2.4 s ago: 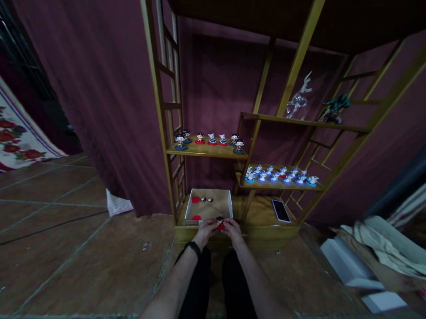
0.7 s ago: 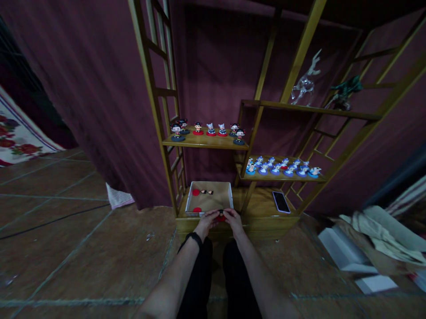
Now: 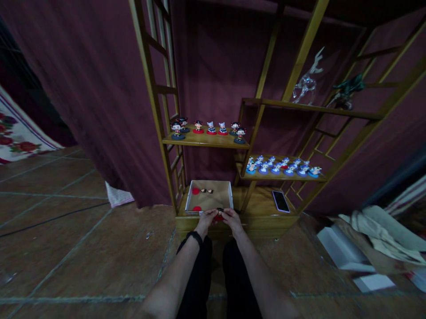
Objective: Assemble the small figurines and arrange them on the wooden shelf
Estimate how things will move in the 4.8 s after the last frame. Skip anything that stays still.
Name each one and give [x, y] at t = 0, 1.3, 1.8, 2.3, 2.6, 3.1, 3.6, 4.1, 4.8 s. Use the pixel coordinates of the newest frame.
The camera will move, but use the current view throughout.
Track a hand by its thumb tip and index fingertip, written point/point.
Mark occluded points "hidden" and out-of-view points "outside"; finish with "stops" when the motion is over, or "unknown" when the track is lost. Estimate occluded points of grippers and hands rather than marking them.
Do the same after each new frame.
left hand: [220, 211]/[219, 212] [215, 216]/[214, 213] [219, 214]/[218, 211] [223, 218]/[221, 211] [224, 220]/[224, 213] [222, 216]/[220, 212] [225, 218]/[222, 209] [223, 220]/[226, 210] [219, 222]/[225, 212]

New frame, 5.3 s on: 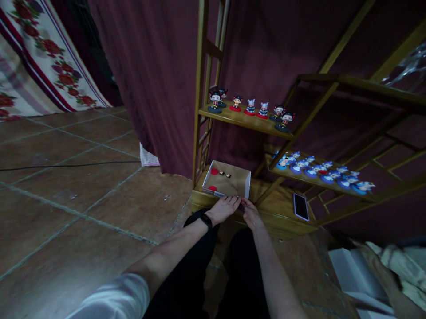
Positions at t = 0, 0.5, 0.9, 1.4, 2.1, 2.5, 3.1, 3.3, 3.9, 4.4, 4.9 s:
black-haired figurine with red base: [241, 206] [238, 205] [236, 199] [237, 198] [237, 199] [238, 199] [242, 204] [242, 205] [241, 205] [240, 204] [240, 202]

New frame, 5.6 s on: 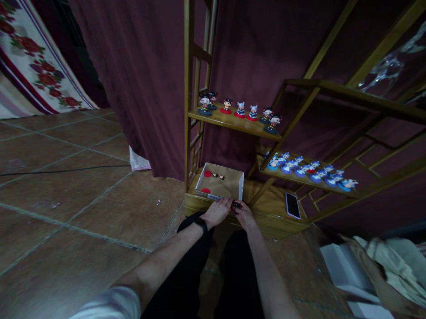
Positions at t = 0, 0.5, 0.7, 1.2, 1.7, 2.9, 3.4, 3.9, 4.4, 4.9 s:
black-haired figurine with red base: [236, 206] [236, 207] [237, 206] [237, 207] [236, 207] [235, 205] [238, 138] [251, 115] stops
left hand: [230, 209]/[234, 201] [228, 208]/[235, 201] [228, 209]/[235, 202] [229, 209]/[236, 202] [230, 209]/[235, 201] [229, 209]/[236, 201] [239, 148]/[235, 130] [255, 126]/[249, 115] [256, 128]/[249, 111] [258, 128]/[250, 111]
right hand: [234, 209]/[236, 204] [235, 211]/[236, 204] [235, 211]/[236, 204] [235, 212]/[237, 204] [234, 210]/[237, 204] [233, 209]/[235, 204] [238, 203]/[236, 201] [241, 203]/[238, 201] stops

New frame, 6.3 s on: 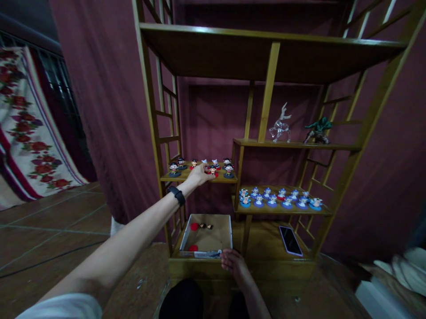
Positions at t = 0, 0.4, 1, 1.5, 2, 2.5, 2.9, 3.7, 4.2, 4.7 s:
left hand: [216, 179]/[211, 167] [216, 178]/[211, 167] [215, 177]/[209, 168] [214, 177]/[208, 164] [212, 183]/[215, 168] [209, 187]/[218, 174] [208, 187]/[218, 175] [208, 187]/[217, 175] [206, 190]/[216, 175] [202, 200]/[213, 184]

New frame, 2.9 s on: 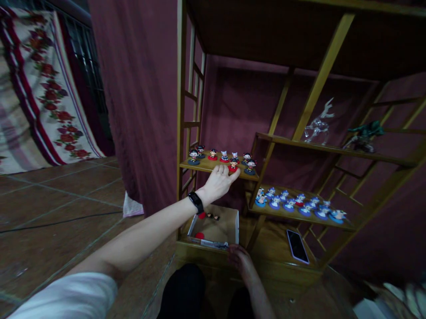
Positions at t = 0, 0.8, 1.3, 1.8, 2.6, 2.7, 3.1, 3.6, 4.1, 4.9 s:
red round base: [200, 236] [200, 236] [200, 236] [200, 236] [200, 236] [200, 236] [204, 235] [207, 225] hidden hidden
small black-haired figurine: [216, 217] [216, 217] [216, 217] [216, 217] [216, 217] [216, 217] [216, 217] [216, 217] [219, 217] [229, 238]
left hand: [228, 180]/[240, 169] [227, 180]/[240, 169] [226, 183]/[239, 169] [220, 193]/[235, 178] [203, 231]/[204, 231] [202, 232]/[204, 231] [202, 232]/[204, 229] [203, 225]/[206, 224] [203, 223]/[207, 222] [219, 239]/[222, 239]
right hand: [235, 251]/[233, 248] [234, 251]/[231, 248] [235, 252]/[233, 249] [235, 251]/[233, 249] [231, 253]/[230, 253] [231, 252]/[229, 253] [228, 244]/[227, 244] [219, 220]/[217, 216] [219, 219]/[219, 218] [231, 235]/[233, 232]

